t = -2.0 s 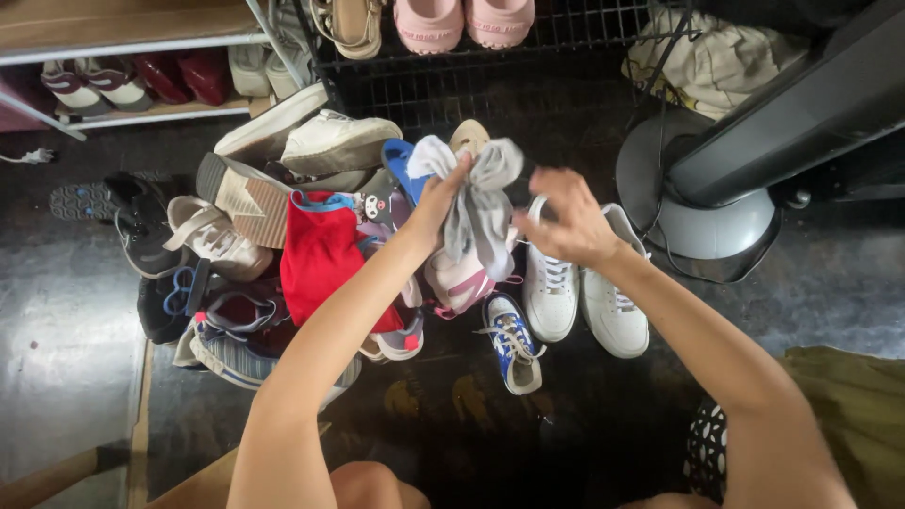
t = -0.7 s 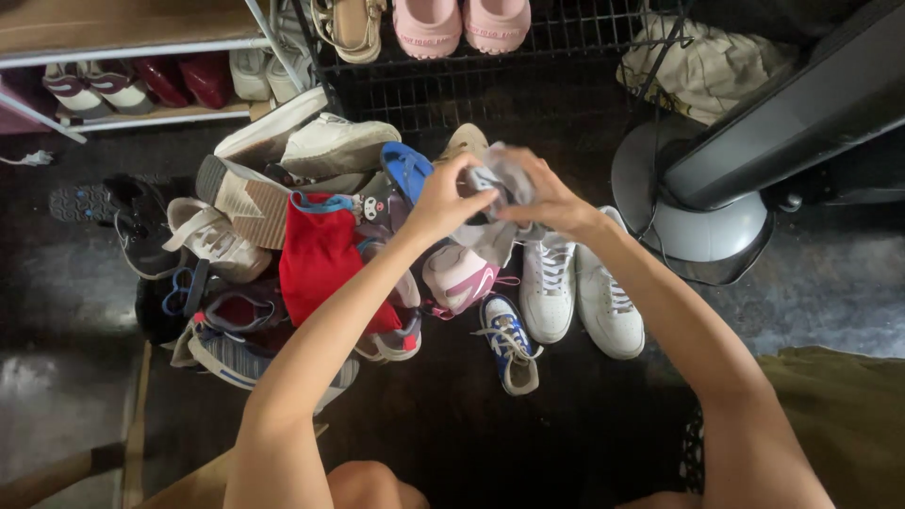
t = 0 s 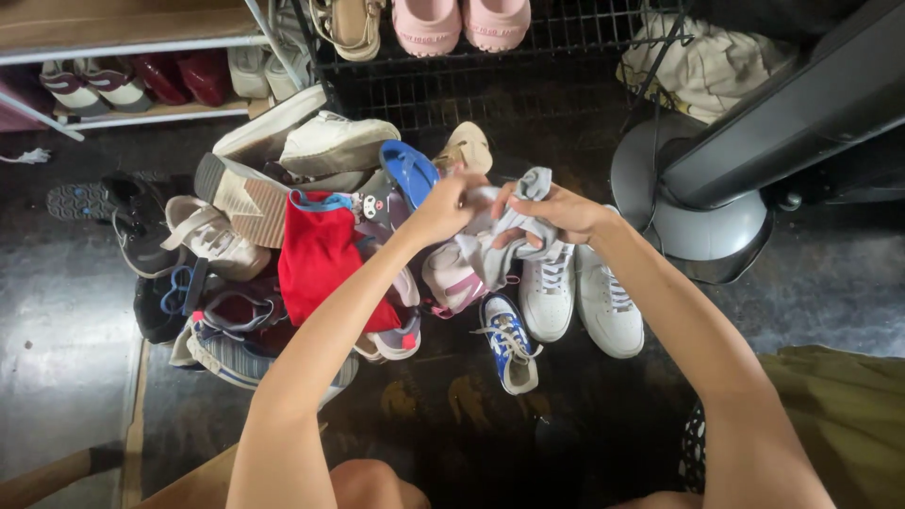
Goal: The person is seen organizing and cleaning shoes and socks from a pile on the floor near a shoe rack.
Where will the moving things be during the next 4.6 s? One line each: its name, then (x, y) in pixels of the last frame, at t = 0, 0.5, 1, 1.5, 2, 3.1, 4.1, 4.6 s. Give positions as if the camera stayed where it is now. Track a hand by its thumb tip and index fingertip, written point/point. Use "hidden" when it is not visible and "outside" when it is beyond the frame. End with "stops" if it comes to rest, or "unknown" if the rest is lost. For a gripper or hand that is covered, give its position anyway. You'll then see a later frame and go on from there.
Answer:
grey and white socks: (512, 219) (527, 188) (516, 191) (521, 179) (447, 202) (487, 207) (474, 223) (466, 193)
left hand: (483, 205)/(487, 185) (504, 220)/(509, 205) (495, 166)/(501, 140) (504, 187)/(491, 175) (455, 203)/(448, 184) (490, 218)/(481, 197) (476, 190)/(471, 182) (409, 137)/(402, 131)
right hand: (510, 200)/(499, 214) (559, 144)/(538, 167) (540, 140)/(509, 147) (518, 155)/(505, 146) (566, 190)/(559, 156) (500, 200)/(504, 178) (502, 212)/(511, 187) (545, 195)/(573, 184)

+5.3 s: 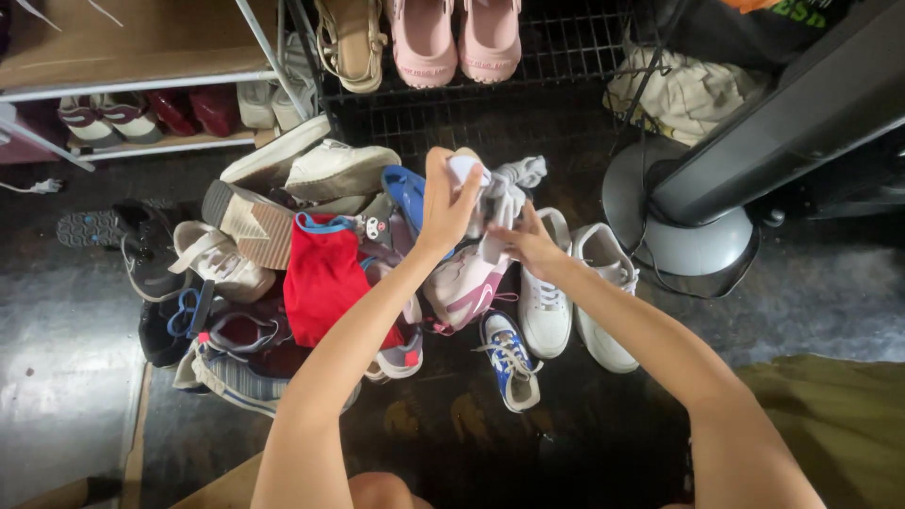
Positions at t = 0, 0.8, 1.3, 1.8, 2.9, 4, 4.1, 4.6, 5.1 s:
grey and white socks: (501, 195) (459, 216) (465, 220) (445, 225) (454, 200) (484, 212) (482, 208) (502, 192) (500, 210)
left hand: (476, 168)/(462, 160) (442, 168)/(425, 153) (438, 168)/(426, 154) (420, 152)/(408, 148) (433, 169)/(405, 160) (433, 195)/(446, 185) (440, 192)/(454, 180) (490, 208)/(486, 154) (470, 171)/(521, 184)
right hand: (493, 224)/(502, 194) (469, 274)/(485, 265) (485, 232)/(497, 215) (478, 233)/(489, 245) (471, 224)/(482, 162) (520, 203)/(509, 188) (497, 213)/(492, 181) (501, 212)/(509, 179) (498, 213)/(516, 183)

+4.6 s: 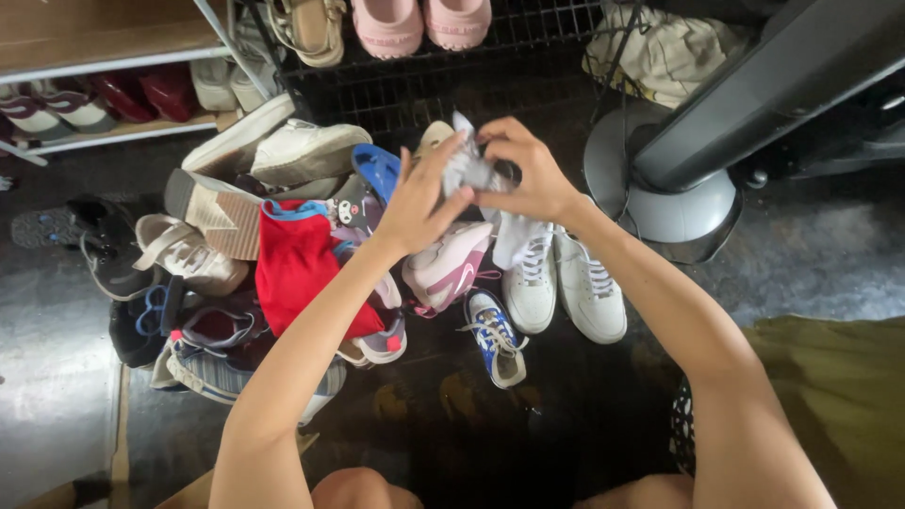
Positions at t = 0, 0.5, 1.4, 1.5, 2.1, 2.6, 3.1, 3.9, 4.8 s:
grey and white socks: (481, 177) (480, 195) hidden hidden (587, 235) stops
white lace-up sneaker: (529, 269) (529, 269) (529, 269) (529, 269) (529, 269) (516, 236) (486, 104) (173, 154) (264, 199)
red cloth with blue trim: (297, 266) (297, 266) (297, 266) (297, 266) (297, 266) (297, 266) (297, 266) (297, 266) (471, 197)
left hand: (470, 194)/(462, 136) (448, 155)/(501, 166) (463, 221)/(470, 220) (463, 223)/(469, 221) (460, 226)/(467, 224) (457, 222)/(463, 219) (477, 201)/(503, 197) (272, 191)/(208, 154) (333, 222)/(302, 185)
right hand: (481, 197)/(488, 162) (478, 199)/(495, 166) (579, 219)/(566, 209) (577, 223)/(563, 211) (542, 187)/(543, 164) (549, 175)/(531, 165) (621, 92)/(616, 68) (408, 267)/(400, 227) (508, 169)/(493, 143)

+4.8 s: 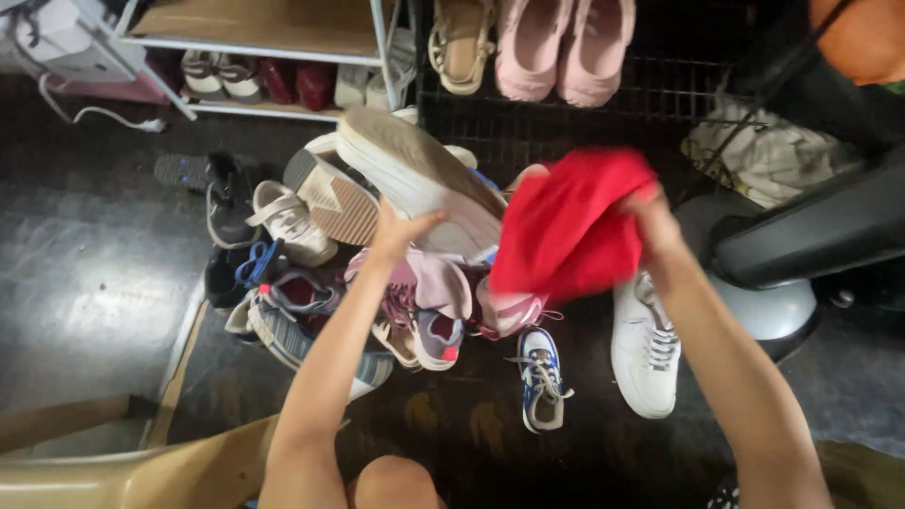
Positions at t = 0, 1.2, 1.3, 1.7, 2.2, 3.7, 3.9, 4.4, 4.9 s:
white lace-up sneaker: (421, 177) (484, 218) (490, 220) (478, 229) (501, 223) (505, 203) (536, 201) (549, 202) (564, 187)
red cloth with blue trim: (573, 223) (538, 225) (554, 236) (484, 160) (571, 250) (550, 214) (586, 210) (591, 166) (545, 253)
left hand: (444, 214)/(423, 174) (505, 267)/(491, 207) (501, 258)/(487, 208) (504, 264)/(487, 205) (512, 260)/(500, 209) (464, 191)/(466, 159) (499, 201)/(493, 167) (530, 186)/(515, 166) (541, 181)/(525, 173)
right hand: (617, 205)/(606, 179) (542, 241)/(548, 216) (563, 233)/(569, 213) (497, 194)/(510, 160) (584, 238)/(585, 222) (535, 216)/(551, 170) (568, 205)/(575, 161) (577, 184)/(598, 150) (536, 288)/(522, 270)

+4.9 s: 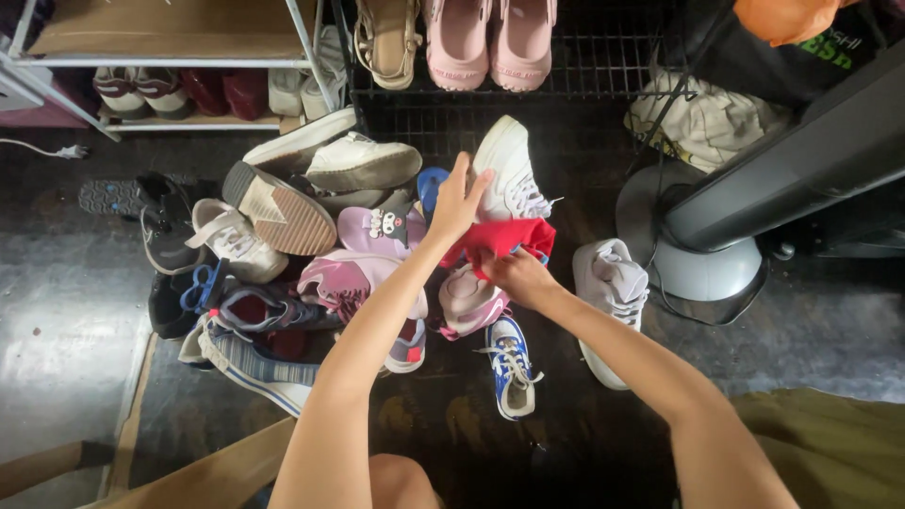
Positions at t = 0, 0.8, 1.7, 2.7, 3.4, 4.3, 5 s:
white lace-up sneaker: (509, 177) (496, 185) (468, 171) (485, 177) (450, 132) (456, 143) (453, 144)
red cloth with blue trim: (502, 243) (533, 176) (510, 169) (569, 234) (554, 249) (550, 228) (552, 262)
left hand: (488, 172)/(473, 166) (467, 169)/(458, 165) (453, 167)/(444, 162) (477, 169)/(452, 147) (438, 139)/(406, 113) (400, 141)/(379, 145) (357, 146)/(408, 106)
right hand: (498, 279)/(482, 263) (542, 189)/(534, 160) (518, 234)/(497, 201) (564, 220)/(580, 190) (563, 240)/(546, 224) (543, 210)/(551, 188) (575, 189)/(565, 188)

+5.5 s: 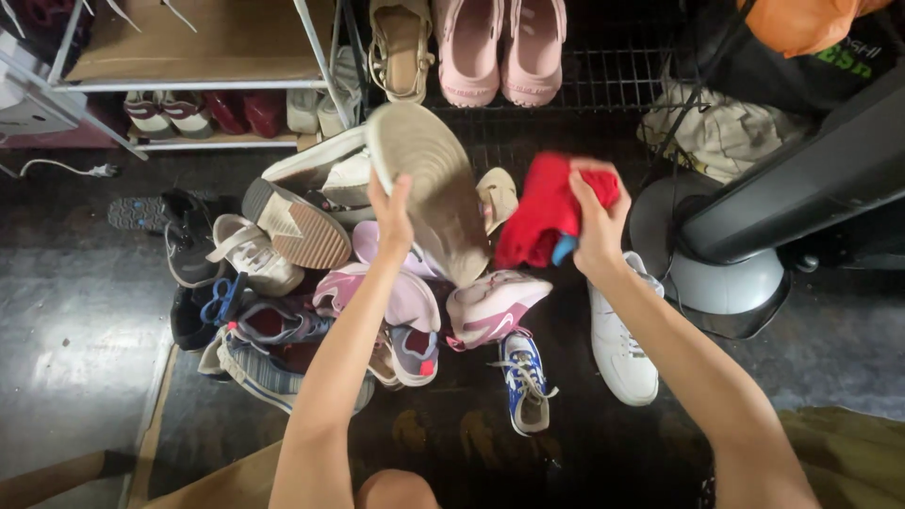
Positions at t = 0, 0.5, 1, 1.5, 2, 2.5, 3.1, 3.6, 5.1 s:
white lace-up sneaker: (428, 191) (455, 228) (397, 165) (403, 165) (422, 181) (517, 176) (658, 127) (634, 129) (525, 118)
red cloth with blue trim: (552, 209) (416, 151) (515, 265) (463, 243) (546, 329) stops
left hand: (395, 174)/(379, 156) (414, 181)/(413, 150) (340, 154)/(342, 132) (365, 162)/(361, 135) (387, 159)/(383, 136) (484, 202)/(460, 134) (543, 262)/(540, 222) (539, 247)/(528, 178) (447, 185)/(463, 146)
right hand: (572, 177)/(571, 172) (459, 224)/(425, 183) (544, 278)/(522, 255) (492, 285)/(465, 265) (496, 276)/(527, 193) (496, 252)/(502, 188) (661, 157)/(621, 125) (637, 195)/(581, 150) (496, 249)/(582, 157)

